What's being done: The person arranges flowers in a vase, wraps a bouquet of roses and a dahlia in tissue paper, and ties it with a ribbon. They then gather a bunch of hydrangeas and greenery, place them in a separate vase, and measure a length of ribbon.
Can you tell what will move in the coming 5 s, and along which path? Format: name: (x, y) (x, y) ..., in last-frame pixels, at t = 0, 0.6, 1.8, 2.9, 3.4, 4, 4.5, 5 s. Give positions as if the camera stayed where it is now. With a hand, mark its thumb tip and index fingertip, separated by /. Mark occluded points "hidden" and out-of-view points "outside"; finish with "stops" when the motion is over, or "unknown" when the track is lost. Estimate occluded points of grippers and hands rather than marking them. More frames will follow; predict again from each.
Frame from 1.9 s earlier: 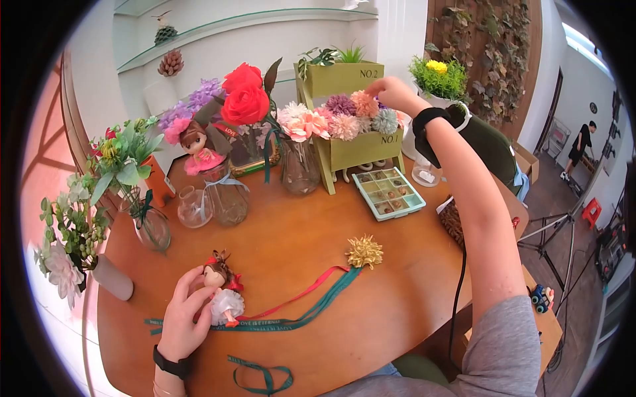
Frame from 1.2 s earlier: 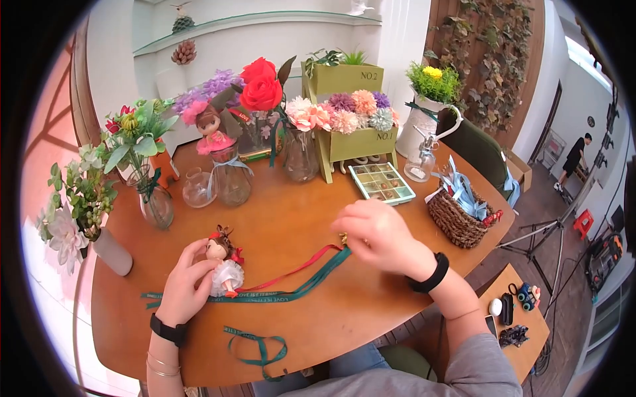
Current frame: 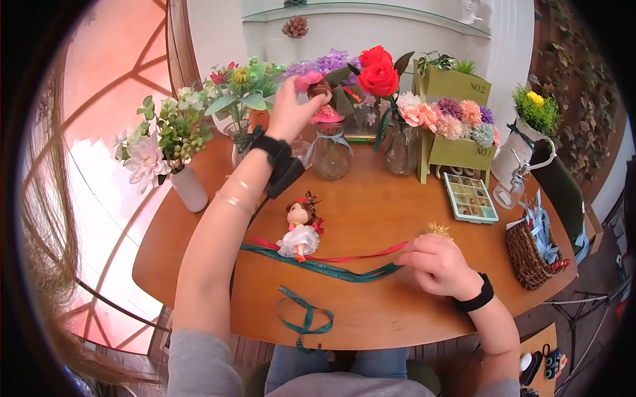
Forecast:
doll in pink dress with pink bow: (321, 100) (324, 92) (437, 80) (436, 87) stops
doll in white skirt with red bow: (300, 227) (300, 227) (300, 227) (300, 227) (300, 227) (313, 232) (423, 219) (447, 192)
left hand: (322, 99)/(299, 78) (334, 76)/(314, 51) (447, 74)/(442, 69) (451, 80)/(437, 72) (470, 109)/(455, 101) (323, 229)/(320, 197) (420, 226)/(426, 170) (430, 213)/(440, 154)
right hand: (415, 264)/(405, 262) (416, 265)/(413, 262) (403, 286)/(407, 281) (404, 284)/(410, 281) (403, 283)/(406, 281) (403, 285)/(405, 283) (449, 231)/(458, 193) (443, 195)/(445, 164)

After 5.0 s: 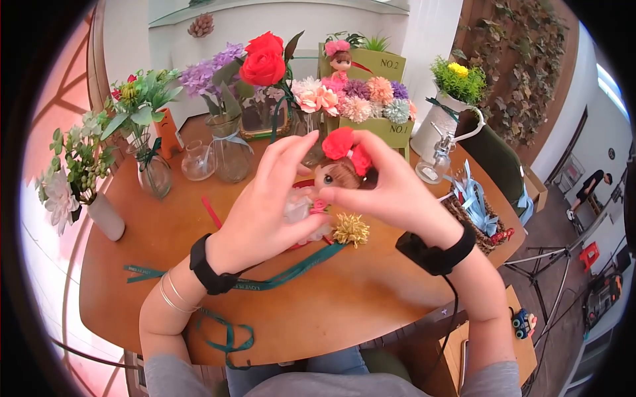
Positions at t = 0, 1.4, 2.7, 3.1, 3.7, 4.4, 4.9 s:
doll in white skirt with red bow: (330, 184) (383, 67) stops
left hand: (321, 209)/(319, 139) (317, 255)/(315, 226) unknown
right hand: (328, 188)/(332, 149) (380, 60)/(384, 49) (378, 65)/(388, 55) (386, 60)/(401, 53) (291, 311)/(296, 302) outside outside/(370, 267)

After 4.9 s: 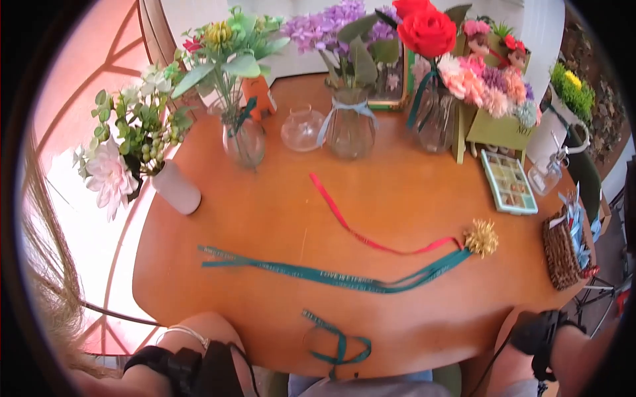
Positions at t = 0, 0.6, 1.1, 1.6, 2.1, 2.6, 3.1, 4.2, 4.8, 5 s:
small round glass vase: (303, 129) (303, 129) (303, 129) (303, 129) (303, 129) (303, 129) (306, 128) (382, 262) stops
golden pompom flower: (481, 237) (481, 237) (481, 237) (481, 237) (481, 237) (481, 237) (481, 237) (480, 236) (383, 237) (380, 230)

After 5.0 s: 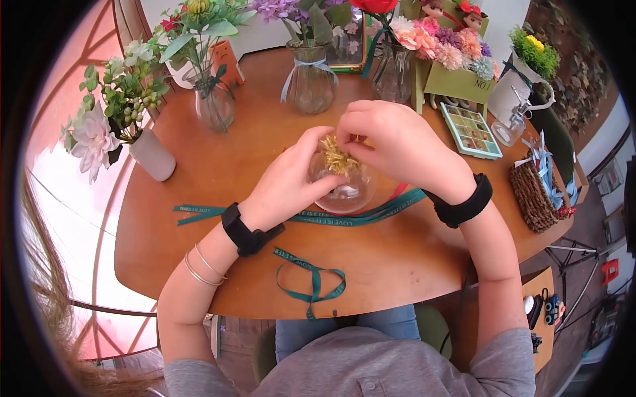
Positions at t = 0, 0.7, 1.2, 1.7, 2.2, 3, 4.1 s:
golden pompom flower: (338, 155) (341, 151) (345, 152) (365, 116) (347, 110) (339, 152) (331, 158)
right hand: (353, 143)/(355, 142) (369, 144)/(366, 139) (362, 139)/(357, 132) (368, 108)/(353, 111) (362, 100)/(352, 107) (362, 141)/(357, 133) (349, 161)/(340, 151)

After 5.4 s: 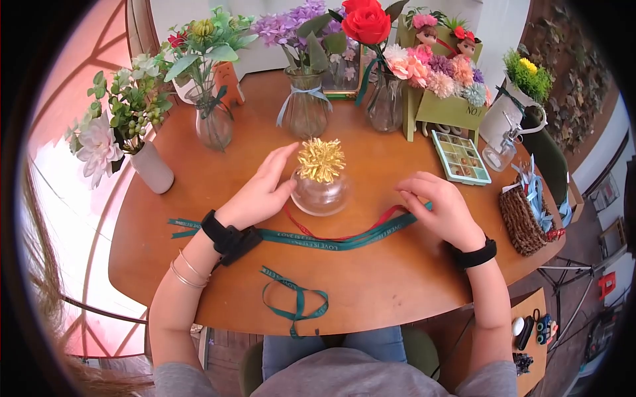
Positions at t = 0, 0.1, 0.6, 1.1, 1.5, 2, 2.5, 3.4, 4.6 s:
small round glass vase: (320, 190) (320, 189) (311, 179) (296, 171) (264, 151) (263, 120) (269, 112) stops
golden pompom flower: (321, 159) (321, 159) (310, 148) (291, 140) (257, 124) (258, 98) (266, 92) stops
left hand: (304, 194)/(298, 147) (307, 190)/(296, 144) (310, 197)/(300, 149) (311, 183)/(309, 150) (277, 156)/(265, 140) (276, 123)/(245, 122) (263, 114)/(250, 98) (384, 81)/(380, 70) (389, 72)/(386, 59)
right hand: (409, 194)/(404, 190) (410, 195)/(405, 191) (411, 198)/(405, 195) (413, 197)/(409, 194) (414, 198)/(411, 196) (416, 198)/(413, 196) (413, 202)/(412, 200) stops

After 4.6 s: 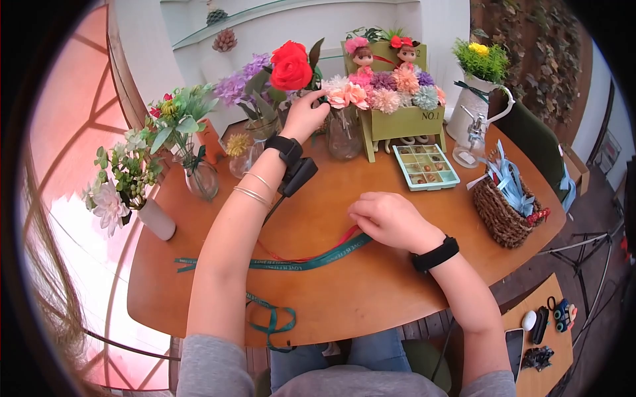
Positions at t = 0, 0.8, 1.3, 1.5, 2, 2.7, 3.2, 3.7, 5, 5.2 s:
bunch of red roses tied with green ribbon: (298, 75) (297, 75) (284, 45) (250, 24) (161, 97) (192, 187) (209, 195) (207, 211) (193, 202) (192, 198)
left hand: (324, 106)/(324, 94) (320, 102)/(327, 91) (298, 73)/(310, 60) (269, 50)/(287, 36) (160, 146)/(190, 131) (208, 222)/(223, 199) (243, 215)/(255, 195) (243, 216)/(259, 196) (227, 210)/(240, 206) (224, 208)/(238, 201)
right hand: (360, 219)/(360, 218) (360, 219)/(362, 220) (359, 219)/(361, 220) (361, 216)/(360, 216) (365, 189)/(360, 188) (261, 266)/(258, 271) (289, 213)/(288, 206) (288, 227)/(288, 221) (286, 230)/(290, 225) (287, 234)/(286, 231)

